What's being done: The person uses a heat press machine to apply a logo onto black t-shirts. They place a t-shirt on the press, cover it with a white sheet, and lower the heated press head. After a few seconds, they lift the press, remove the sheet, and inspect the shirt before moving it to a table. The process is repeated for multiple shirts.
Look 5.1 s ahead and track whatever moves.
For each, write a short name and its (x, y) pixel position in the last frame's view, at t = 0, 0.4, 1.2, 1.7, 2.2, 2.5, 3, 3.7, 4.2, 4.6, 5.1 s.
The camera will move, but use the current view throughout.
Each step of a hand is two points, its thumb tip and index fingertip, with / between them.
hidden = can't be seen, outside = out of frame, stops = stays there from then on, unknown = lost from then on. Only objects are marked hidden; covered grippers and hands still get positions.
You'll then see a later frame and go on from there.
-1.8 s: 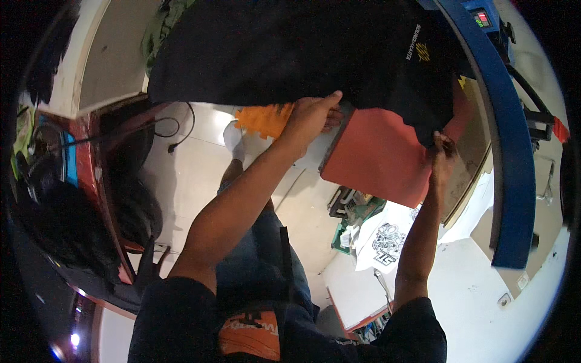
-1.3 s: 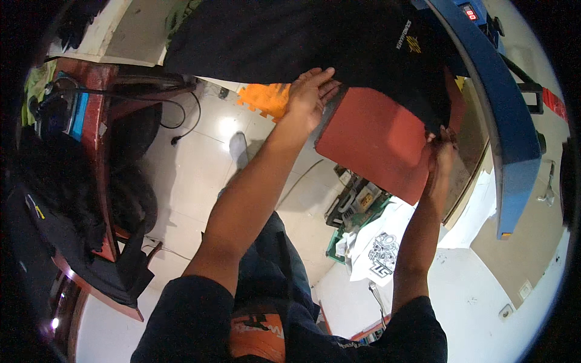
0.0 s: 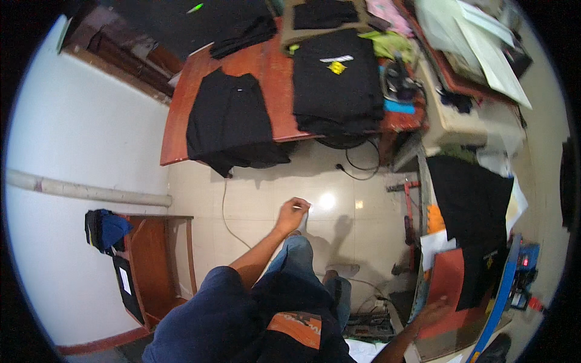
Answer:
black t-shirt panel with yellow and white logo: (231, 123) (225, 114) (235, 152) (307, 280) (378, 327) (405, 334) (443, 321) (441, 307) (436, 300) stops
left hand: (309, 205)/(307, 204) (244, 115)/(241, 107) (215, 139)/(221, 138) (306, 209)/(312, 207) (407, 288)/(409, 282) (436, 294)/(435, 292) (463, 284)/(463, 279) (462, 285)/(470, 270) (418, 290)/(422, 274) (415, 286)/(412, 286) (436, 283)/(439, 277)
right hand: (442, 297)/(450, 298) (294, 191)/(299, 187) (229, 195)/(240, 196) (298, 321)/(305, 325) outside outside (439, 354)/(440, 356) (446, 332)/(447, 337) (402, 334)/(404, 335) (397, 348)/(397, 348) (410, 346)/(410, 346)

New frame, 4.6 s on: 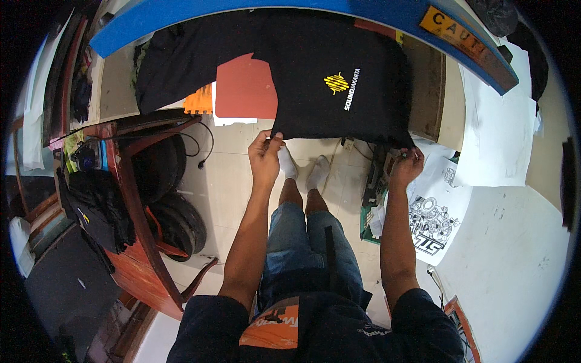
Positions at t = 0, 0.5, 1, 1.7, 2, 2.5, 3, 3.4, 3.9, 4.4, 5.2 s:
black t-shirt panel with yellow and white logo: (340, 85) (337, 84) (339, 79) (334, 78) (337, 79) (332, 82) (332, 87) (335, 75) (336, 78) (328, 80) (328, 80)
left hand: (281, 135)/(283, 137) (261, 114)/(253, 107) (262, 44)/(253, 41) (250, 67)/(244, 69) (283, 133)/(272, 125) (287, 139)/(287, 146) (267, 124)/(259, 120) (275, 24)/(278, 11) (282, 23)/(276, 6) (259, 62)/(224, 45) (493, 165)/(498, 143)
right hand: (410, 148)/(411, 146) (400, 144)/(405, 140) (400, 56)/(401, 47) (407, 54)/(413, 45) (387, 142)/(393, 132) (395, 144)/(396, 138) (403, 106)/(407, 93) (397, 38)/(395, 31) (396, 29)/(405, 22) (365, 97)/(382, 75) (503, 153)/(509, 156)

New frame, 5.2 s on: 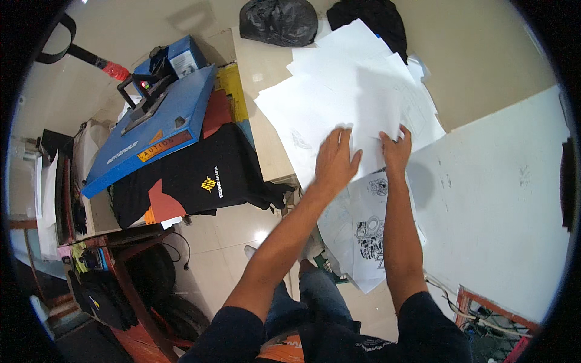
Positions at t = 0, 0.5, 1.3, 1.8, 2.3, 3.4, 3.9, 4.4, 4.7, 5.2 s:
blue heat press head with lever: (154, 127) (154, 127) (154, 127) (154, 127) (154, 127) (159, 158) (189, 149) (193, 156) (183, 157) (179, 160)
white cover sheet: (336, 113) (263, 189) (173, 150) (173, 144) (166, 147) hidden hidden hidden hidden hidden
white cover sheet: (399, 109) (395, 102) (386, 88) (300, 126) (213, 177) (217, 210) stops
smudged white paper sheet: (162, 220) (162, 220) (162, 220) (162, 220) (162, 220) (162, 220) (162, 220) (174, 209) (163, 232) (179, 277)
left hand: (358, 156)/(349, 134) (262, 216)/(262, 210) (157, 156)/(153, 154) (154, 147)/(153, 145) (151, 154)/(146, 148) (120, 253)/(102, 223) (208, 236)/(207, 200) (180, 222)/(185, 226) (168, 246)/(169, 252) (173, 288)/(174, 286)
right hand: (380, 134)/(397, 129) (376, 106)/(391, 100) (399, 74)/(401, 74) (313, 188)/(321, 176) (225, 205)/(233, 194) (139, 221)/(139, 196) (193, 232)/(197, 215) (192, 217)/(200, 206) (177, 220)/(181, 205) (209, 261)/(209, 262)

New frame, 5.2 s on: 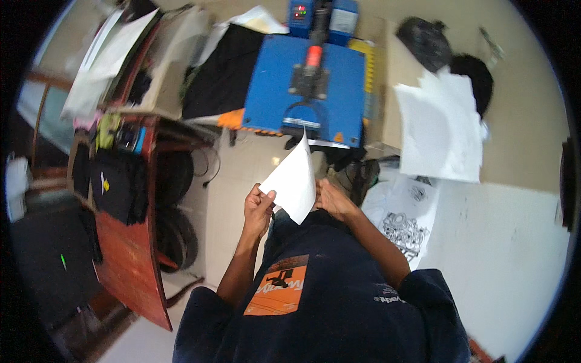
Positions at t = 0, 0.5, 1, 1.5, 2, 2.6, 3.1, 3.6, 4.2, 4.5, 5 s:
smudged white paper sheet: (292, 181) (467, 142) (475, 76) hidden hidden hidden hidden hidden hidden hidden hidden
left hand: (272, 191)/(270, 189) (303, 206)/(301, 206) (281, 293)/(283, 293) (295, 297)/(297, 295) (300, 333)/(303, 329) outside outside outside outside outside outside
right hand: (319, 180)/(306, 183) (464, 148)/(459, 147) (460, 76)/(455, 79) (274, 253)/(270, 252) (210, 286)/(211, 281) (223, 360)/(223, 357) outside outside outside outside outside

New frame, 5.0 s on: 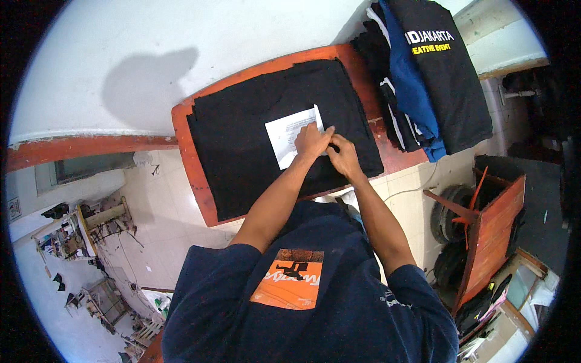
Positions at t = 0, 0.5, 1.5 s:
left hand: (329, 129)/(316, 131) (305, 135)/(301, 136) (277, 150)/(273, 157)
right hand: (331, 145)/(329, 136) (328, 130)/(328, 113) unknown

